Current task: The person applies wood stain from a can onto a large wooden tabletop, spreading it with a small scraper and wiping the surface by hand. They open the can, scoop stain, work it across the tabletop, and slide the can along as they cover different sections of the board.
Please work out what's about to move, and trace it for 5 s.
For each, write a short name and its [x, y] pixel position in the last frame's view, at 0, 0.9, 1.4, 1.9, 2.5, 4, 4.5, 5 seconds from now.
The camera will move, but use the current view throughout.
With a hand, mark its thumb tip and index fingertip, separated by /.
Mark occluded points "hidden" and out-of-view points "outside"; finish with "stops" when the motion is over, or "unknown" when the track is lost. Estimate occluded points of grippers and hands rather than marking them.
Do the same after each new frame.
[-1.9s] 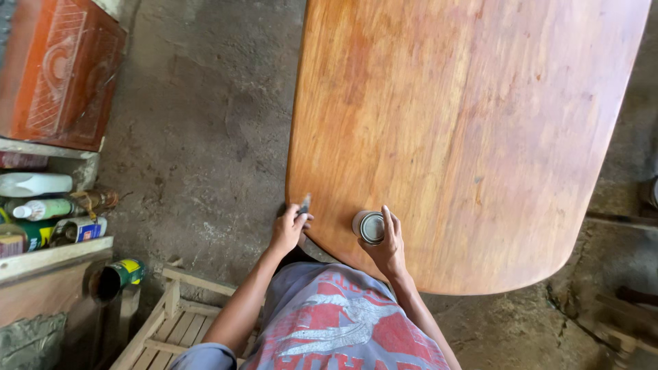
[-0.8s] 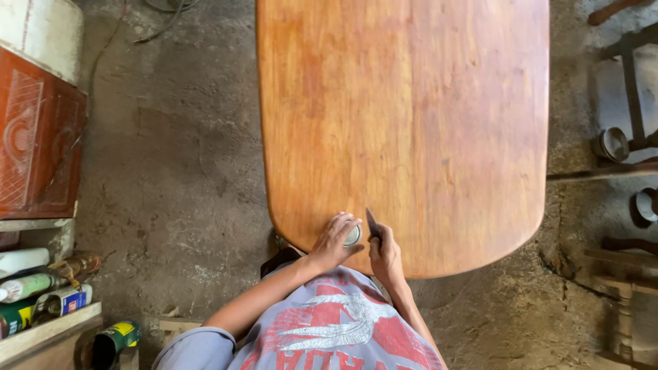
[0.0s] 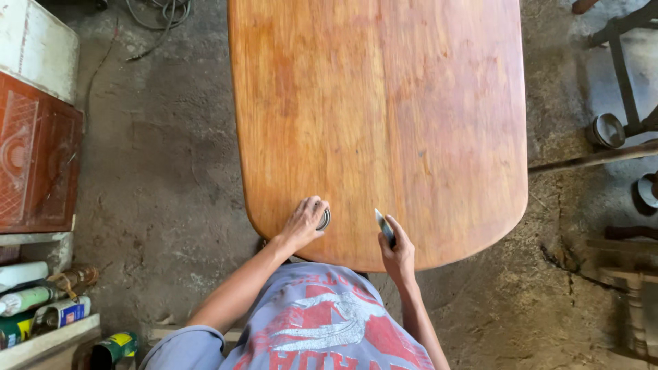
round metal can lid: [322, 217] [289, 211] [290, 210] [309, 224] [320, 225] [315, 222] stops
small dark-handled scraper blade: [385, 227] [328, 236] [330, 236] [415, 293] [367, 360] [452, 268] [458, 264] [471, 260]
left hand: [323, 232]/[327, 206] [312, 215]/[292, 199] [312, 216]/[293, 199] [322, 239]/[317, 210] [327, 242]/[335, 216] [279, 251]/[248, 231] [277, 252]/[249, 242] [285, 261]/[256, 249]
right hand: [380, 234]/[389, 218] [332, 251]/[329, 233] [342, 250]/[337, 236] [408, 296]/[415, 295] [364, 360]/[367, 357] [447, 264]/[472, 260] [454, 258]/[476, 256] [465, 254]/[482, 250]

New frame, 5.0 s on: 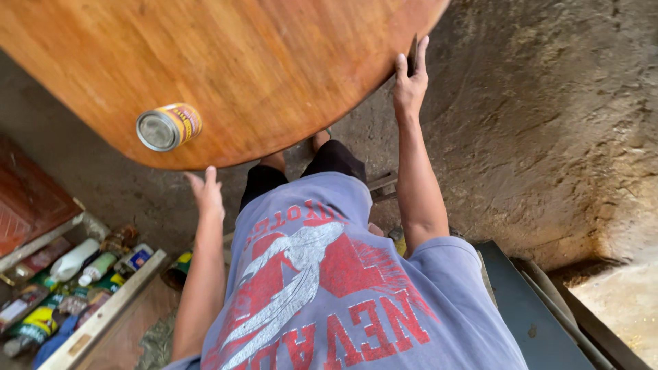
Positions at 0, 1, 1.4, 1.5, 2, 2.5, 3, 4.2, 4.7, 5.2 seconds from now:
small yellow-labelled stain can: [170, 127] [170, 127] [170, 127] [170, 127] [170, 127] [170, 127] [190, 117] [27, 41] outside outside
round metal can lid: [157, 132] [157, 132] [157, 132] [157, 132] [157, 132] [157, 132] [192, 119] [21, 36] outside outside
small dark-handled scraper blade: [413, 56] [340, 123] [301, 141] [292, 145] [243, 151] [125, 176] [119, 198] [46, 203] outside outside
left hand: [212, 167]/[183, 169] [229, 190]/[209, 172] [174, 220]/[163, 212] [168, 227]/[160, 220] [177, 199]/[169, 185] [120, 179]/[146, 168] [123, 192]/[129, 200] [46, 191]/[60, 202] outside outside
right hand: [401, 52]/[426, 32] [327, 129]/[361, 110] [285, 148]/[321, 133] [275, 151]/[311, 136] [231, 156]/[230, 153] [151, 185]/[142, 171] [192, 147]/[183, 94] outside outside outside

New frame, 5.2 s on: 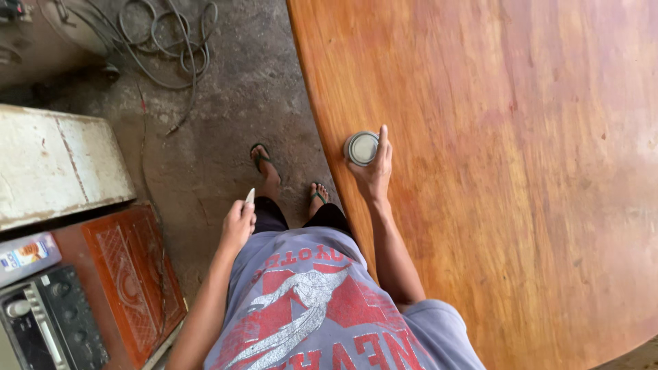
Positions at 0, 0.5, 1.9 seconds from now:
small yellow-labelled stain can: [361, 149] [361, 160] [359, 192]
round metal can lid: [363, 148] [362, 162] [360, 203]
small dark-handled scraper blade: [249, 199] hidden [440, 146]
left hand: [251, 204]/[253, 211] [356, 159]/[359, 154] outside
right hand: [349, 159]/[386, 126] [365, 166]/[392, 143] [437, 149]/[448, 141]

